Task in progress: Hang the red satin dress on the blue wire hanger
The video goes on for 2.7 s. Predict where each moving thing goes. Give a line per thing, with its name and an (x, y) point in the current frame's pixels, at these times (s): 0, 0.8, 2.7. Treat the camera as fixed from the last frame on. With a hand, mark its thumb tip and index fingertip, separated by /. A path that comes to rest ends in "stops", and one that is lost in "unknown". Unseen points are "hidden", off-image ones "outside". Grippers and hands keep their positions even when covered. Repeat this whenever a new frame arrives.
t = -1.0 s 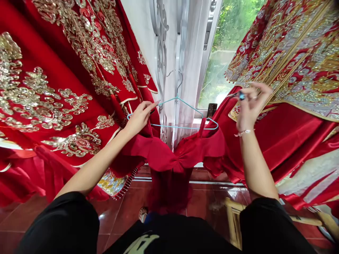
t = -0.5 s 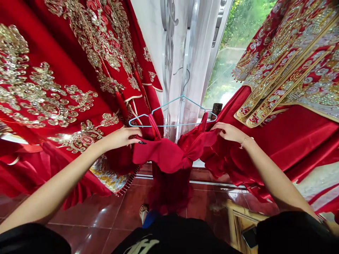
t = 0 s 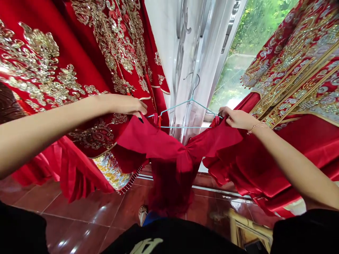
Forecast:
right hand: (227, 119)/(218, 113) (227, 121)/(219, 115) (211, 102)/(216, 105)

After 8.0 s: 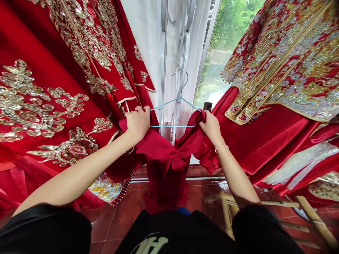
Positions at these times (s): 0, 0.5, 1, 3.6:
red satin dress: (169, 159) (170, 161) (171, 164) (168, 197)
left hand: (145, 117)/(146, 109) (146, 116)/(149, 107) (145, 122)/(153, 108) unknown
right hand: (202, 122)/(201, 114) (207, 120)/(204, 115) (211, 120)/(207, 116) (190, 188)/(186, 183)

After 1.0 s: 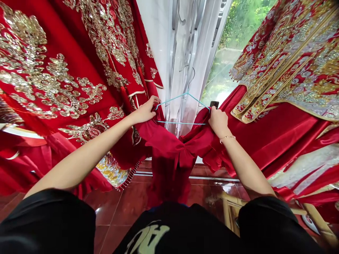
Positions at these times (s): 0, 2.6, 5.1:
red satin dress: (174, 155) (169, 187) (166, 171)
right hand: (215, 116)/(212, 113) (191, 181)/(187, 177) (182, 160)/(182, 156)

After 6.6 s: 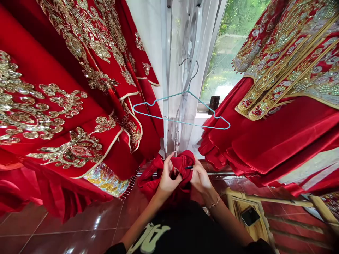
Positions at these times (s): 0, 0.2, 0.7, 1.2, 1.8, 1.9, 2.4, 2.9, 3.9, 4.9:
red satin dress: (169, 180) (169, 181) (177, 182) (177, 186) (174, 188) (177, 184) (185, 172) (180, 173) (168, 174) (174, 172)
left hand: (182, 172)/(173, 154) (177, 172)/(174, 154) (164, 164)/(168, 164) (179, 168)/(188, 163) (154, 172)/(155, 177) (145, 171)/(148, 175) (138, 179)/(133, 171) (137, 174)/(113, 156) (146, 112)/(131, 78) (144, 172)/(142, 174)
right hand: (188, 166)/(187, 154) (189, 166)/(189, 155) (209, 164)/(211, 159) (184, 173)/(179, 168) (206, 162)/(203, 154) (216, 152)/(214, 143) (216, 113)/(218, 107) (208, 116)/(207, 110) (217, 115)/(215, 116) (224, 135)/(231, 128)

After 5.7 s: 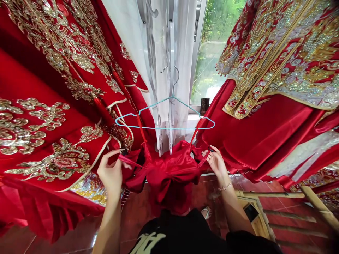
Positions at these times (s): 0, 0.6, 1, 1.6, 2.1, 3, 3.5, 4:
red satin dress: (171, 175) (172, 167) (170, 166) (170, 164) (168, 162) (170, 167) (173, 160) (170, 161)
left hand: (122, 155)/(119, 151) (123, 124)/(107, 116) (128, 118)/(118, 108) (128, 113)/(118, 99) (130, 113)/(120, 92) (133, 143)/(130, 146) (128, 133)/(119, 137) (129, 129)/(123, 133)
right hand: (211, 152)/(211, 147) (214, 126)/(237, 104) (208, 118)/(211, 95) (202, 121)/(196, 118) (200, 119)/(195, 117) (214, 130)/(205, 126) (218, 112)/(215, 117) (197, 103)/(197, 108)

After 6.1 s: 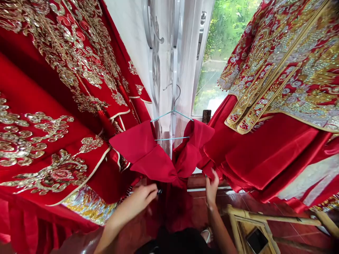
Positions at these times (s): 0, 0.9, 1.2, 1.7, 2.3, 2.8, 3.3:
red satin dress: (168, 169) (167, 174) (167, 173) (167, 173) (169, 177) (170, 176) (169, 172)
right hand: (207, 177)/(210, 165) (201, 133)/(199, 120) (200, 134)/(199, 119) (206, 132)/(203, 126) (210, 139)/(208, 134) (210, 138)/(207, 133) (218, 142)/(216, 139)

